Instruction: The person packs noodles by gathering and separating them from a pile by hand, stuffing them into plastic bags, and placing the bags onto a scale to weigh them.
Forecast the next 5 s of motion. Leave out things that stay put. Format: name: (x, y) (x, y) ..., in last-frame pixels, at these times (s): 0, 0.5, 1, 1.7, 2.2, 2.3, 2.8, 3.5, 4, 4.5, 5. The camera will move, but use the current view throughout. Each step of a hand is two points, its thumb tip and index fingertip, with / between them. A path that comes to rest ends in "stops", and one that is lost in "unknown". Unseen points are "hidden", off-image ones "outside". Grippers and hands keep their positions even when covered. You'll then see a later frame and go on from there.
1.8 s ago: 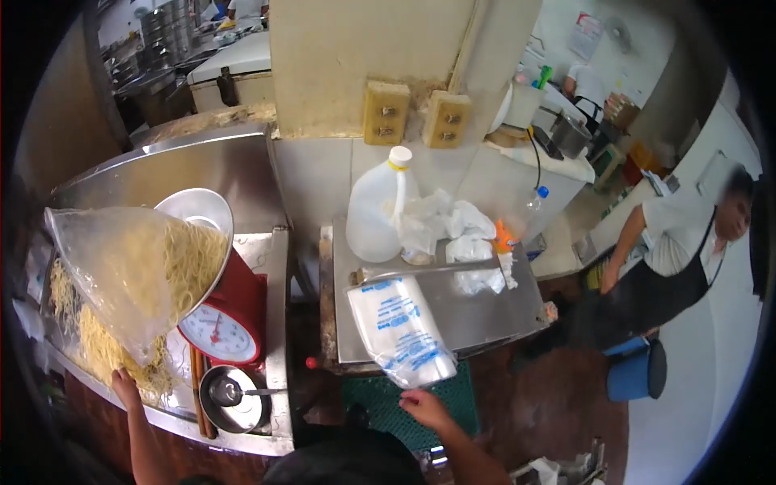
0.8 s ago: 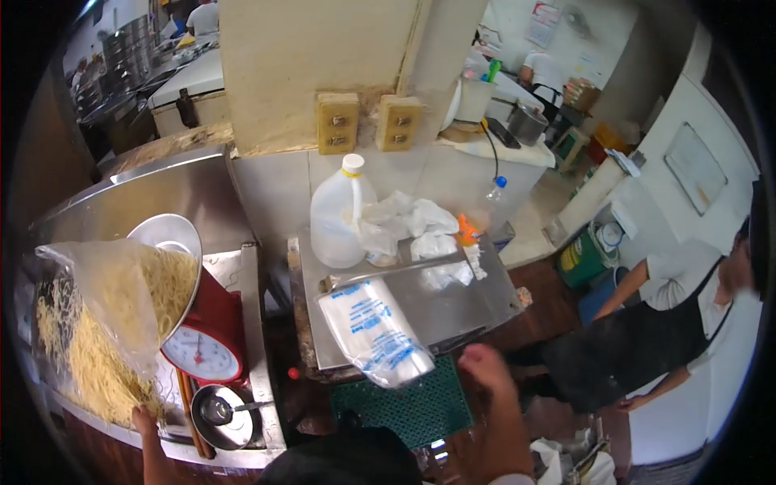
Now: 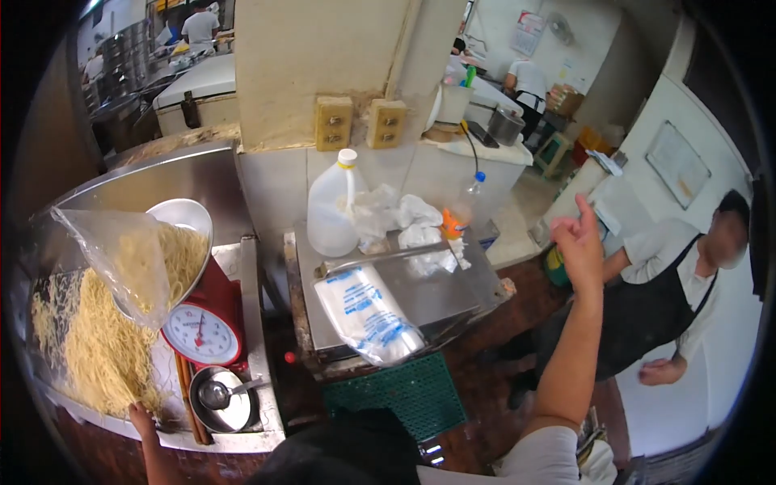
left hand: (136, 401)/(140, 407) (136, 396)/(141, 406) (136, 397)/(139, 401) (136, 397)/(140, 404) (136, 398)/(141, 406) (136, 396)/(141, 405) (136, 399)/(141, 407) (137, 398)/(141, 406) (132, 401)/(129, 400) (136, 396)/(127, 395) (136, 391)/(132, 390)
right hand: (557, 228)/(577, 199) (577, 252)/(599, 223) (580, 259)/(605, 227) (598, 232)/(626, 206) (598, 182)/(626, 173) (597, 175)/(620, 167) (577, 169)/(600, 155) (588, 211)/(604, 195) (595, 205)/(612, 185) (594, 208)/(612, 188) (590, 210)/(608, 188)

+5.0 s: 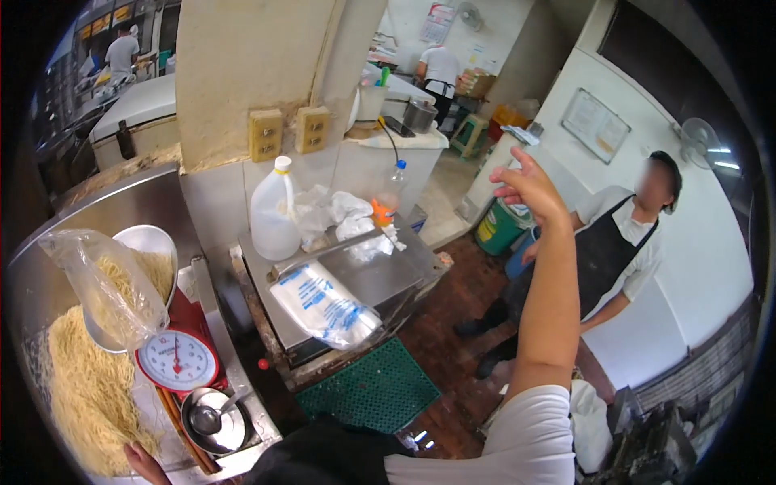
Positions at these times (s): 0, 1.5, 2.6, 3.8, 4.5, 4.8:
left hand: (132, 439)/(127, 440) (154, 447)/(156, 452) stops
right hand: (499, 171)/(515, 153) (520, 156)/(544, 140) (503, 171)/(523, 163) (494, 162)/(516, 147) (510, 138)/(537, 128) (521, 125)/(557, 110)

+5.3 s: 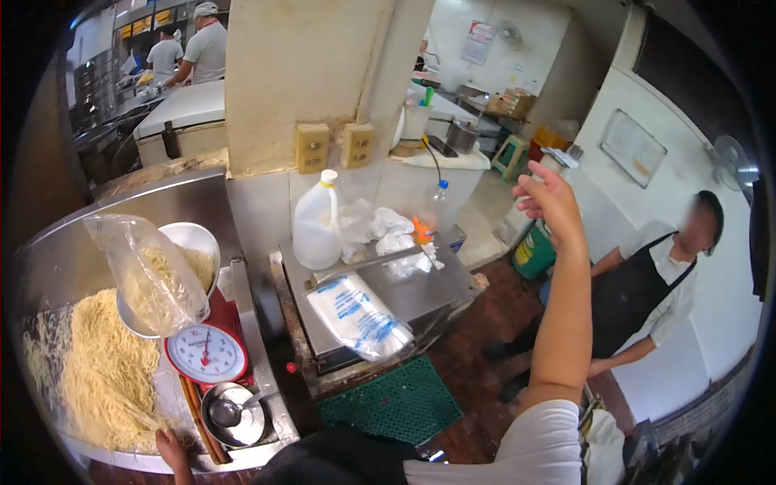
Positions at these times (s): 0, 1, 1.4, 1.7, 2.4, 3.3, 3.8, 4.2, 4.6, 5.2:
handful of yellow noodles: hidden (138, 429) (83, 413) hidden (55, 384) (92, 410) (105, 412) (105, 396) (101, 414) (117, 414)
left hand: (167, 431)/(168, 437) (152, 439)/(160, 446) (75, 400)/(80, 407) unknown
right hand: (528, 178)/(539, 163) (533, 161)/(505, 151) (313, 302)/(208, 244) (69, 403)/(51, 350) (127, 406)/(127, 405) (111, 404)/(111, 399) (111, 408)/(108, 399) (88, 389)/(88, 386) (88, 399)/(90, 402) (111, 412)/(112, 405)

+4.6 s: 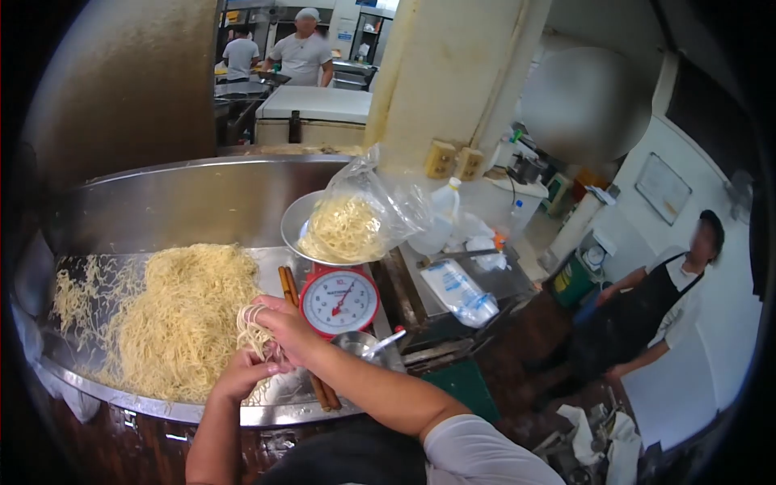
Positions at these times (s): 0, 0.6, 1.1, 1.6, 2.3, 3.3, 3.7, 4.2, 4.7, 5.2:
clear plastic bag of noodles: (358, 221) (358, 221) (376, 235) (365, 225) (381, 225) (357, 218) (353, 220) stops
handful of yellow noodles: (256, 332) (282, 331) (418, 181) (406, 135) (418, 128) (356, 204) hidden hidden hidden hidden
small handful of yellow noodles: hidden hidden hidden hidden hidden hidden hidden (181, 365) (166, 322) (180, 306)
left hand: (277, 364)/(282, 348) (280, 348)/(269, 341) (389, 223)/(374, 192) (379, 197)/(350, 202) (405, 208)/(370, 208) (347, 212)/(349, 218) (330, 219)/(334, 225) (194, 368)/(182, 365) (159, 314)/(168, 320) (182, 298)/(179, 311)
right hand: (250, 312)/(247, 318) (279, 328)/(273, 324) (444, 158)/(415, 162) (428, 106)/(409, 113) (438, 104)/(422, 110) (373, 191)/(360, 187) (366, 163)/(358, 159) (433, 164)/(431, 164) (324, 213)/(325, 209) (315, 256)/(314, 252)

